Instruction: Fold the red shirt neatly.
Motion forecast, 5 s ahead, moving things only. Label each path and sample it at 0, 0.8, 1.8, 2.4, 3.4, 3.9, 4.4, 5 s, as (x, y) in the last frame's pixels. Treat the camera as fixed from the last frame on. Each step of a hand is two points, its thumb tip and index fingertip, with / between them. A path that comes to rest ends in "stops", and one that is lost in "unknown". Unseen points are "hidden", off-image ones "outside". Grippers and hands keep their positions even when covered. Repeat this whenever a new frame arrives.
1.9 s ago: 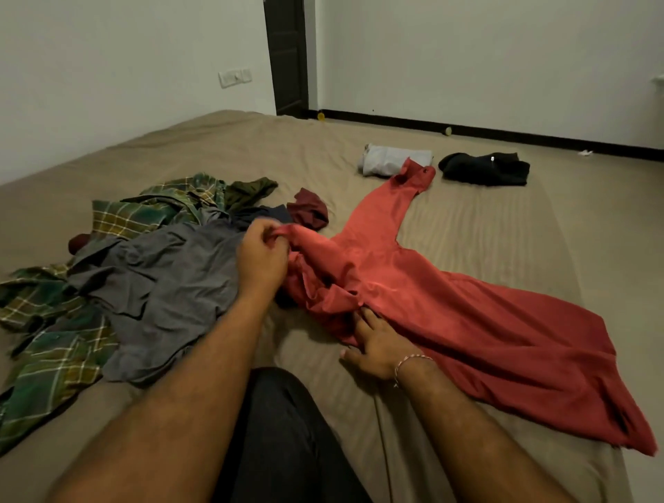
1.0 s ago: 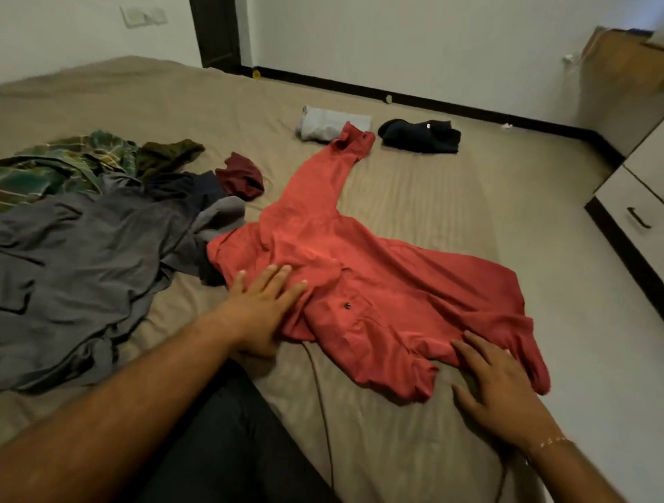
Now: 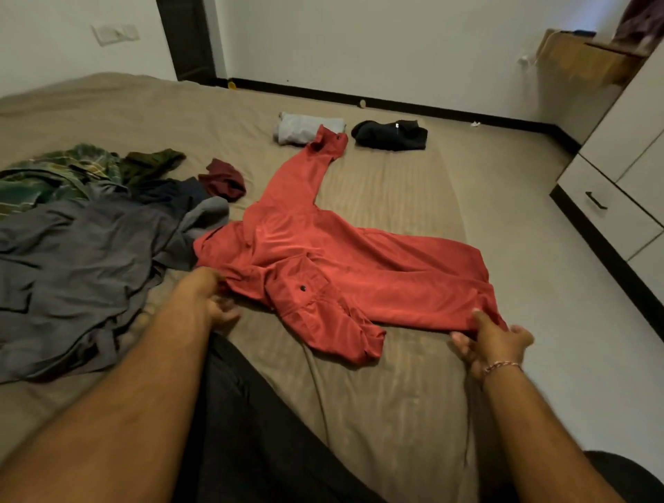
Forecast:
red shirt: (348, 268) (341, 299) (348, 297) (348, 299) (348, 298) (343, 296) (335, 298) (337, 293)
left hand: (232, 281)/(235, 281) (224, 287)/(200, 285) (253, 287)/(248, 291) (296, 287)/(278, 289) (287, 277)/(273, 279) (281, 271)/(272, 273) (287, 275)/(271, 285) (283, 260)/(270, 260)
right hand: (474, 314)/(500, 324) (485, 358)/(504, 357) (468, 288)/(472, 279) (497, 329)/(530, 329) (466, 332)/(484, 300) (533, 323)/(531, 322) (481, 342)/(480, 330) (519, 330)/(514, 337)

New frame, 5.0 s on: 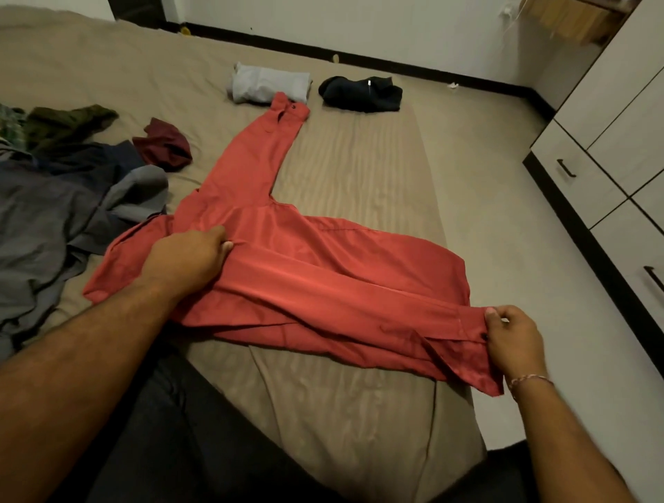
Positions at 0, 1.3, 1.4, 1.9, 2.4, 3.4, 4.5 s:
red shirt: (296, 278) (325, 286) (319, 283) (305, 295) (275, 280) (298, 314) (302, 311)
left hand: (231, 242)/(216, 243) (274, 211)/(274, 202) (268, 204)/(268, 191) (233, 275)/(221, 258) (341, 310)/(337, 287) (332, 279)/(327, 276) (331, 267)/(327, 265)
right hand: (491, 311)/(485, 319) (423, 237)/(427, 236) (422, 243)/(425, 237) (456, 336)/(448, 324) (428, 303)/(434, 272) (479, 308)/(487, 289) (491, 301)/(493, 286)

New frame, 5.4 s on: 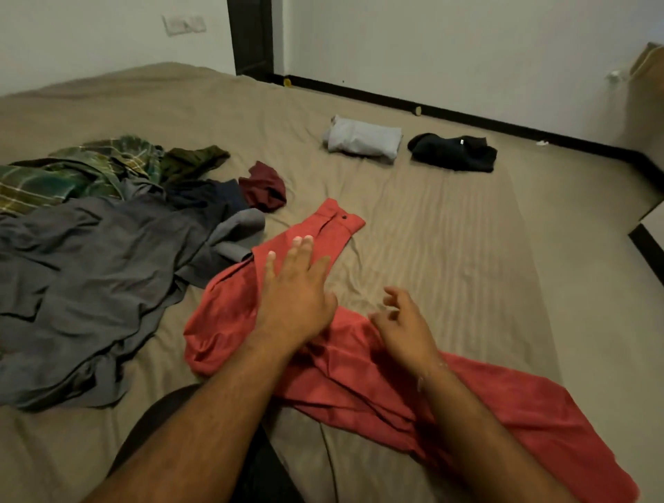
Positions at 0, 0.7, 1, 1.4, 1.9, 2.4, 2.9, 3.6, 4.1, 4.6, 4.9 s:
red shirt: (358, 368) (323, 342) (346, 351) (366, 373) (387, 387) (353, 342) (378, 371) (350, 358) (328, 349) (399, 373) (392, 382)
left hand: (332, 289)/(325, 251) (310, 283)/(287, 251) (338, 321)/(327, 261) (349, 340)/(377, 316) (369, 404)/(399, 356) (433, 446)/(420, 352) (598, 484)/(537, 395) (451, 450)/(387, 362) (462, 398)/(451, 394) (441, 405)/(454, 395) (534, 444)/(489, 388)
right hand: (371, 316)/(380, 292) (330, 227)/(336, 224) (435, 252)/(463, 245) (616, 381)/outside (604, 447)/(619, 428) (575, 442)/(570, 449) (595, 411)/(574, 394) (455, 410)/(466, 371) (511, 402)/(487, 391) (493, 415)/(512, 384) (496, 402)/(518, 376)

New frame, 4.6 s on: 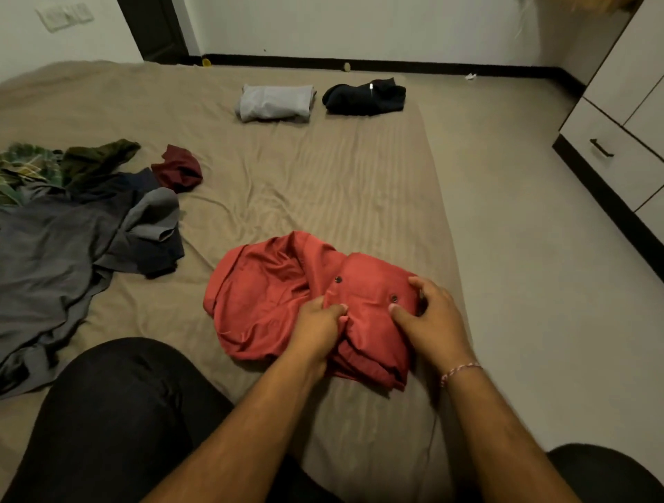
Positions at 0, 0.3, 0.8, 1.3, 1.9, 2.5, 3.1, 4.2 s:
red shirt: (311, 296) (302, 302) (351, 311) (312, 324) (285, 274) (218, 288) outside outside
light grey shirt: (47, 270) (47, 270) (47, 270) (47, 270) (47, 270) (47, 270) (47, 270) (3, 263)
left hand: (347, 311)/(356, 300) (402, 312)/(375, 284) (362, 302)/(364, 274) (276, 310)/(273, 285) (199, 254)/(257, 262) (170, 285)/(170, 265) outside outside
right hand: (390, 307)/(407, 281) (391, 296)/(407, 272) (399, 283)/(397, 277) (337, 311)/(339, 313) (286, 326)/(275, 299) (242, 256)/(269, 218) outside (60, 312)/(40, 275)

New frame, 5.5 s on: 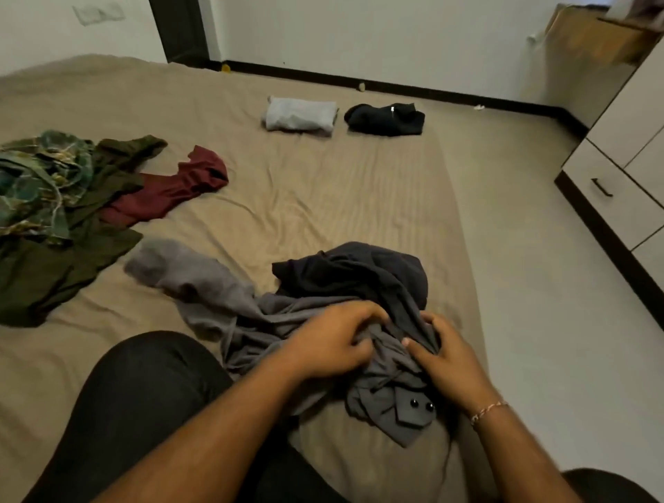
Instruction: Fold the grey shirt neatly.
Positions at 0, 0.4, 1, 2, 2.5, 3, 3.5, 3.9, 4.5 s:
light grey shirt: (290, 316) (349, 323) (299, 292) (325, 295) (276, 280) (334, 275) (257, 303) (207, 326) (207, 326)
dark grey shirt: (358, 272) (335, 266) (385, 278) (385, 278) (356, 309) (345, 324) (357, 324) (347, 312) (365, 336)
left hand: (372, 341)/(387, 315) (348, 338)/(354, 296) (254, 249)/(239, 227) (269, 252)/(257, 239) (322, 325)/(313, 266) (244, 267)/(252, 258) (361, 384)/(370, 336) (316, 290)/(317, 286) (336, 365)/(344, 335)
right hand: (402, 338)/(407, 316) (432, 283)/(416, 266) (361, 337)/(353, 338) (425, 283)/(433, 273) (386, 330)/(391, 313) (463, 296)/(452, 293) (443, 293)/(462, 270) (410, 296)/(396, 291) (327, 371)/(345, 326)

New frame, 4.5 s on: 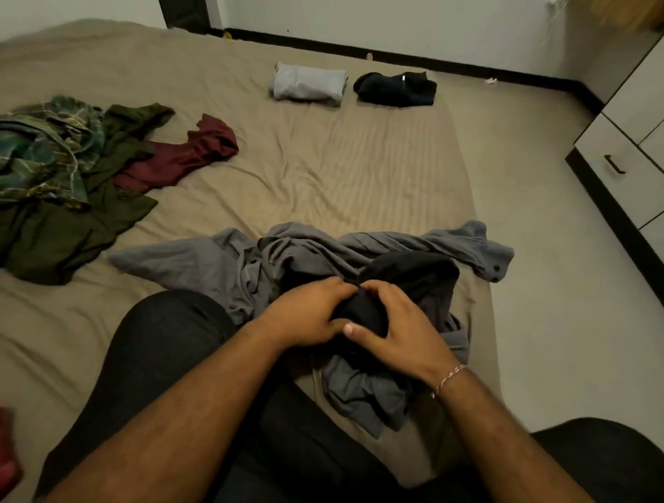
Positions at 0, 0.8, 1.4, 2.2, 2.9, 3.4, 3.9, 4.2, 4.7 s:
dark grey shirt: (379, 296) (350, 213) (324, 256) outside outside (365, 367) (350, 414) (355, 430) (365, 408)
left hand: (350, 322)/(357, 295) outside (188, 105)/(205, 66) unknown
right hand: (344, 324)/(359, 285) (472, 184)/(466, 166) (439, 229)/(443, 217) outside unknown

